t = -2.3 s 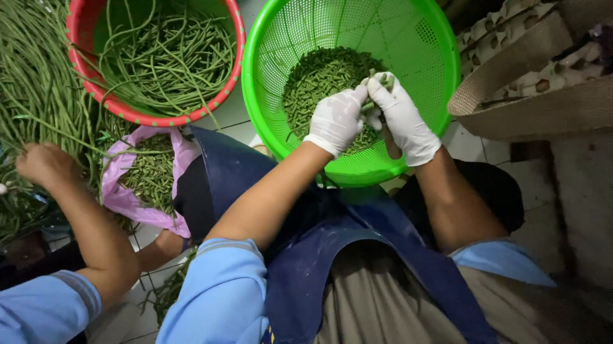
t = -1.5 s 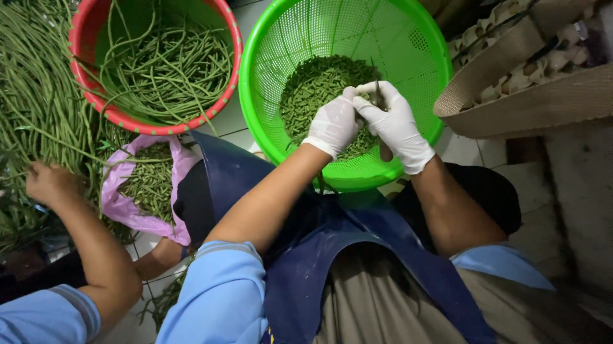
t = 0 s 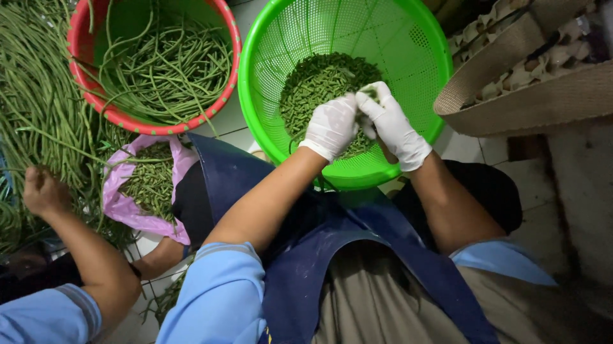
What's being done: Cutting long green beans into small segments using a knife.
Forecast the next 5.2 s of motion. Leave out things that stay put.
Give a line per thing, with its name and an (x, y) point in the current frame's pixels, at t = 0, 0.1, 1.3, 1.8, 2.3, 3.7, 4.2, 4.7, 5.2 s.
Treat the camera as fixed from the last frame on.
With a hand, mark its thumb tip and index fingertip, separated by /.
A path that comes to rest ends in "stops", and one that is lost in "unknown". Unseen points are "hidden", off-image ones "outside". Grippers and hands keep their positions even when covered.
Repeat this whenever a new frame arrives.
small knife with brown handle: (372, 129) (373, 123) (378, 126) (376, 133) (381, 127) (382, 119) (379, 108) (376, 129) (374, 130)
bunch of long green beans: (340, 124) (339, 121) (335, 121) (336, 123) (335, 124) (341, 132) (344, 136) (333, 124) (338, 126)
left hand: (357, 116)/(353, 108) (356, 118)/(354, 104) (348, 119)/(346, 93) (349, 117)/(353, 101) (350, 119)/(348, 92) (356, 122)/(342, 66) (367, 129)/(360, 109) (349, 117)/(343, 95) (358, 121)/(354, 107)
right hand: (360, 96)/(359, 95) (360, 92)/(358, 91) (367, 103)/(365, 76) (362, 108)/(356, 91) (361, 87)/(367, 74) (353, 106)/(352, 88) (357, 99)/(359, 96) (367, 116)/(363, 84) (360, 99)/(356, 87)

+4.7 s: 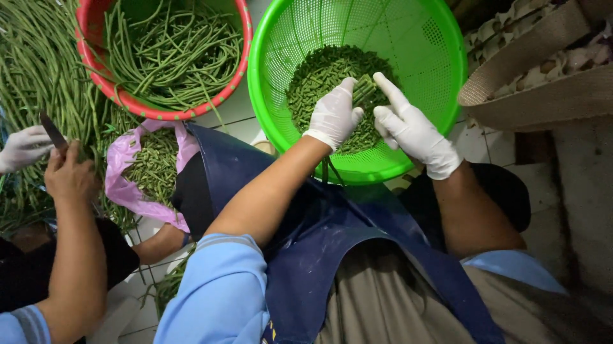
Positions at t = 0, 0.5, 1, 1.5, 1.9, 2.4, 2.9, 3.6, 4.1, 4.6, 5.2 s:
small knife with brown handle: (388, 122) (384, 124) (397, 115) (394, 108) (392, 128) (387, 124) (394, 110) (395, 108) (389, 113) (390, 114) (400, 111)
bunch of long green beans: (342, 117) (347, 119) (342, 116) (353, 122) (344, 115) (352, 122) (344, 119) (354, 126) (356, 126) (358, 126) (356, 134)
left hand: (359, 110)/(355, 87) (368, 115)/(365, 100) (357, 109)/(358, 80) (368, 125)/(367, 93) (358, 110)/(355, 92) (370, 121)/(365, 107) (359, 116)/(359, 72) (366, 122)/(366, 98) (365, 118)/(355, 62) (372, 120)/(353, 53) (373, 118)/(372, 98)
right hand: (379, 109)/(377, 76) (372, 92)/(369, 79) (375, 84)/(385, 56) (368, 94)/(373, 90) (375, 108)/(378, 75) (372, 95)/(373, 87) (369, 96)/(372, 76) (367, 94)/(367, 94) (366, 98)/(365, 89) (369, 100)/(370, 92) (377, 98)/(379, 92)

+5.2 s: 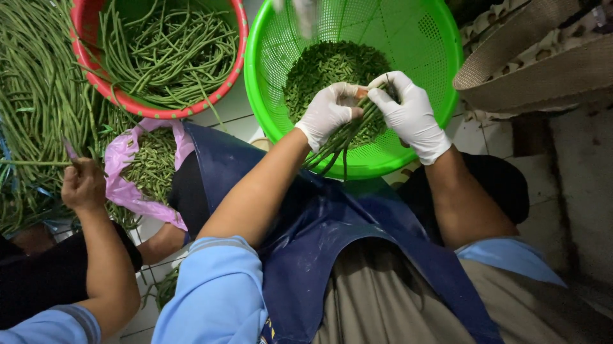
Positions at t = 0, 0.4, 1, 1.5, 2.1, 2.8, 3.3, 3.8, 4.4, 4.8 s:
small knife with brown handle: (396, 103) (399, 103) (400, 101) (407, 89) (402, 98) (402, 96) (405, 109) (407, 105) (385, 120) (383, 123)
bunch of long green beans: (352, 128) (356, 128) (357, 125) (359, 122) (356, 122) (357, 123) (354, 116) (353, 115) (344, 111) (342, 108)
left hand: (369, 112)/(368, 91) (371, 111)/(368, 99) (361, 107)/(363, 98) (345, 116)/(346, 103) (370, 87)/(366, 69) (379, 109)/(378, 84) (371, 115)/(368, 87) (369, 117)/(363, 88) (360, 105)/(356, 89) (355, 101)/(351, 87)
right hand: (372, 91)/(374, 86) (375, 93)/(377, 88) (374, 91)/(376, 86) (381, 85)/(382, 79) (377, 89)/(378, 84) (378, 85)/(381, 79) (393, 77)/(388, 64) (395, 92)/(387, 68) (374, 116)/(373, 77) (369, 102)/(366, 74)

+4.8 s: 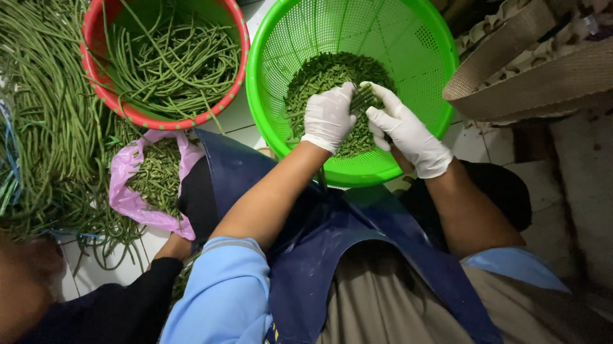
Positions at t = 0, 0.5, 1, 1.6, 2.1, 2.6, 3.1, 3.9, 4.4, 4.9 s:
small knife with brown handle: (381, 132) (376, 131) (382, 122) (386, 108) (391, 116) (384, 130) (383, 122) (391, 103) (388, 119) (382, 122)
bunch of long green beans: (341, 118) (338, 117) (344, 115) (347, 117) (348, 110) (348, 110) (350, 115) (359, 115) (351, 105) (352, 107)
left hand: (354, 111)/(350, 97) (355, 111)/(349, 95) (358, 118)/(358, 102) (360, 112)/(363, 78) (360, 116)/(355, 98) (361, 113)/(358, 96) (364, 121)/(364, 102) (371, 124)/(366, 96) (359, 112)/(355, 94) (363, 111)/(359, 100)
right hand: (367, 111)/(364, 84) (365, 104)/(361, 89) (366, 88)/(366, 94) (358, 94)/(364, 96) (386, 81)/(380, 57) (375, 107)/(374, 76) (369, 89)/(367, 88) (369, 93)/(372, 92) (380, 111)/(383, 76) (372, 112)/(376, 76)

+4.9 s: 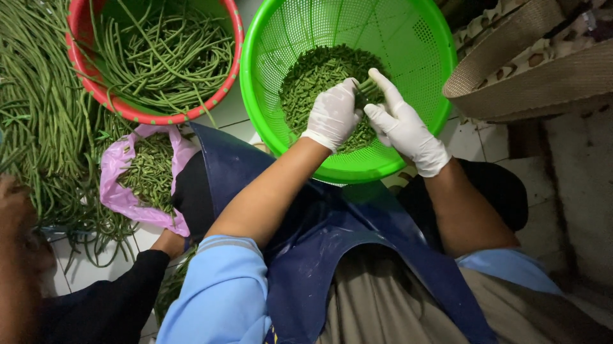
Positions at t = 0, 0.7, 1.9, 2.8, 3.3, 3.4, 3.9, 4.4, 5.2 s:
small knife with brown handle: (379, 118) (384, 116) (393, 117) (380, 119) (393, 90) (390, 107) (386, 102) (389, 125) (381, 120)
left hand: (359, 107)/(356, 95) (360, 115)/(364, 96) (352, 109)/(347, 84) (360, 119)/(360, 98) (352, 111)/(359, 66) (359, 112)/(363, 64) (370, 116)/(364, 97) (353, 108)/(348, 87) (356, 110)/(362, 95)
right hand: (369, 108)/(373, 71) (370, 79)/(369, 79) (375, 95)/(381, 60) (365, 85)/(363, 91) (371, 88)/(377, 67) (361, 98)/(363, 80) (360, 94)/(361, 93) (374, 113)/(373, 74) (365, 86)/(364, 90)

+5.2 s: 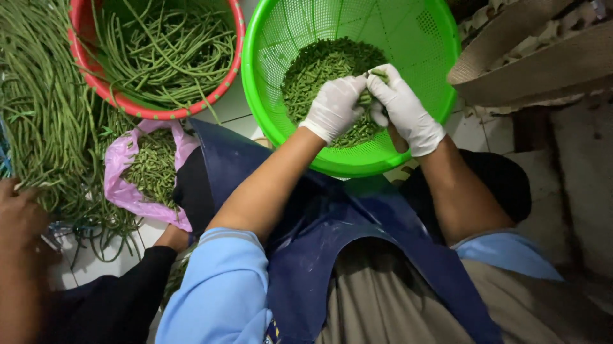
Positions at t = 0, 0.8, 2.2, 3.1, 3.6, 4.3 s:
small knife with brown handle: (384, 112) (378, 94) (385, 118) (379, 89) (387, 89) (384, 122)
left hand: (359, 103)/(365, 87) (365, 101)/(363, 64) (360, 106)/(359, 86) (364, 95)/(361, 72) (364, 112)/(364, 94) (358, 100)/(355, 82)
right hand: (368, 77)/(367, 81) (357, 89)/(361, 91) (369, 83)/(368, 81) (358, 87)/(369, 78) (364, 78)/(369, 81) (370, 93)/(369, 64)

